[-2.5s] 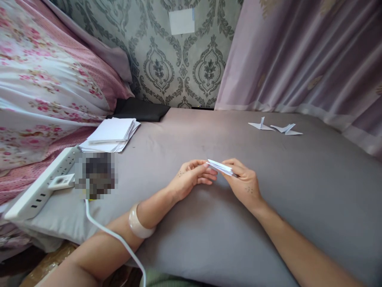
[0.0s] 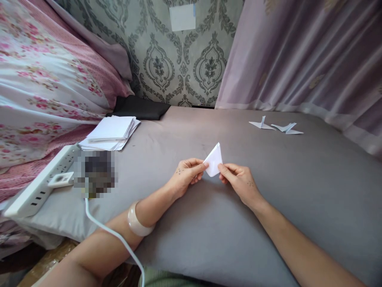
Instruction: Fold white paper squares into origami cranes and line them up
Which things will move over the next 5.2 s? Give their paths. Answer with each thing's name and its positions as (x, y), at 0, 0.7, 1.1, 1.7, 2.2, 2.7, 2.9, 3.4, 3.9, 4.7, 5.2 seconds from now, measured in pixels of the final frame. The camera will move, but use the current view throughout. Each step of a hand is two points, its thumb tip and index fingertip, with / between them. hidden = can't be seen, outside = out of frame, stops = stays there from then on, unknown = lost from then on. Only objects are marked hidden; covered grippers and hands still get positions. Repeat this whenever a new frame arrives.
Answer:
partly folded white paper crane: (214, 161) (213, 164) stops
left hand: (210, 164)/(208, 168) (213, 169)/(211, 166) (204, 174)/(210, 166) (206, 170)/(208, 166) (206, 170)/(207, 163) (207, 168)/(209, 165) (206, 166)/(206, 167) (203, 168)/(204, 169) (201, 169)/(204, 171) (197, 177)/(202, 175) (214, 182)/(211, 172)
right hand: (219, 166)/(219, 175) (217, 166)/(216, 169) (217, 173)/(216, 169) (219, 168)/(218, 164) (220, 168)/(215, 163) (218, 168)/(217, 165) (217, 168)/(215, 169) (216, 170)/(216, 172) (218, 170)/(215, 173) (228, 180)/(215, 176) (228, 184)/(217, 178)

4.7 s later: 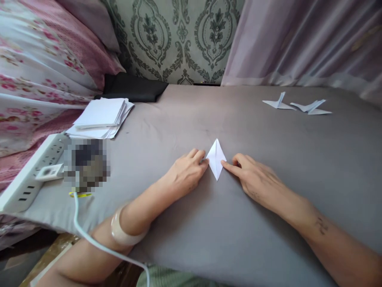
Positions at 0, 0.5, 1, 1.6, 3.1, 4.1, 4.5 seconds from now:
partly folded white paper crane: (216, 159) (217, 156) (218, 158) (217, 158) (216, 154) (220, 166) (220, 166)
left hand: (200, 168)/(206, 166) (221, 175)/(217, 162) (219, 175)/(216, 163) (207, 169)/(210, 164) (209, 162)/(214, 159) (204, 155)/(208, 155) (208, 165)/(217, 165)
right hand: (237, 172)/(222, 167) (237, 177)/(223, 169) (236, 170)/(219, 160) (224, 174)/(213, 161) (225, 165)/(219, 164) (227, 160)/(232, 171) (226, 161)/(232, 169)

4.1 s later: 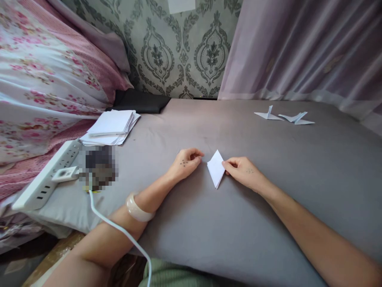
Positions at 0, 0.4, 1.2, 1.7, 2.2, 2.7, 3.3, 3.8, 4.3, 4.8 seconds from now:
left hand: (202, 159)/(205, 159) (206, 167)/(213, 168) (210, 166)/(210, 167) (205, 167)/(210, 165) (209, 166)/(210, 168) (209, 166)/(210, 169) (208, 162)/(208, 167) (209, 163)/(206, 168) (209, 163)/(211, 162) (211, 173)/(212, 173)
right hand: (222, 163)/(227, 173) (222, 164)/(227, 171) (224, 168)/(219, 169) (223, 166)/(223, 171) (227, 169)/(223, 170) (226, 171)/(223, 172) (225, 165)/(224, 171) (224, 165)/(226, 171) (224, 164)/(227, 166) (228, 174)/(216, 169)

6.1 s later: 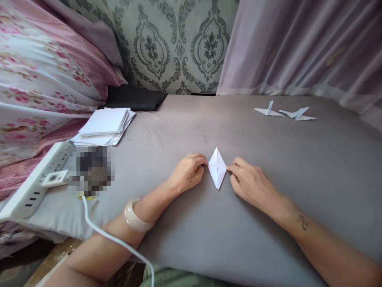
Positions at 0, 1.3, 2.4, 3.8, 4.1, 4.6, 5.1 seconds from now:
partly folded white paper crane: (217, 167) (223, 161) (224, 160) (226, 168) (226, 167) (220, 166) (220, 168)
left hand: (198, 167)/(210, 167) (219, 166)/(217, 157) (219, 170)/(220, 159) (223, 172)/(216, 170) (223, 174)/(216, 172) (223, 167)/(215, 156) (224, 170)/(219, 162)
right hand: (236, 173)/(228, 175) (234, 165)/(237, 161) (234, 161)/(227, 160) (221, 187)/(218, 163) (216, 181)/(219, 163) (221, 170)/(219, 158) (220, 170)/(220, 161)

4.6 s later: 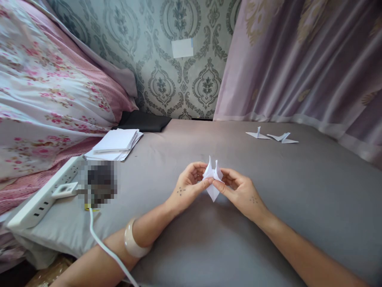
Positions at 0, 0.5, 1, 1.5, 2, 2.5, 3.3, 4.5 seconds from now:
partly folded white paper crane: (213, 179) (213, 180) (204, 170) (205, 174) (212, 183) (213, 188) (216, 194) (209, 179)
left hand: (215, 178)/(209, 171) (215, 181)/(212, 176) (205, 168)/(204, 169) (211, 175)/(208, 172) (218, 185)/(217, 180) (220, 187)/(220, 188) (223, 192)/(218, 198) (206, 173)/(208, 169)
right hand: (214, 182)/(213, 173) (213, 182)/(213, 175) (207, 188)/(206, 189) (216, 182)/(215, 178) (218, 179)/(218, 181) (218, 179)/(222, 178) (214, 184)/(215, 191) (219, 184)/(209, 178)

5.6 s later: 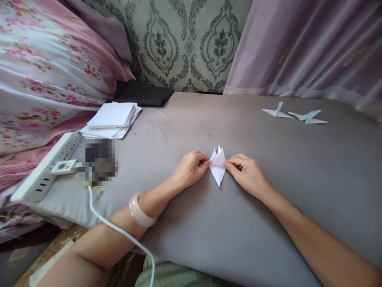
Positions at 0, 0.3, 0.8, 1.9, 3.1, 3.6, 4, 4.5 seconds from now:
partly folded white paper crane: (218, 166) (218, 167) (218, 166) (218, 165) (218, 164) (219, 163) (221, 160) (223, 157)
left hand: (210, 161)/(211, 166) (209, 162)/(210, 166) (209, 164)/(207, 167) (211, 167)/(214, 165) (213, 165)/(211, 161) (219, 160)/(210, 155) (221, 160)/(217, 156) (221, 163)/(221, 154)
right hand: (226, 163)/(222, 167) (225, 162)/(224, 168) (223, 163)/(227, 169) (236, 169)/(224, 168) (222, 163)/(224, 160) (226, 160)/(231, 151) (229, 159)/(228, 155) (230, 161)/(230, 154)

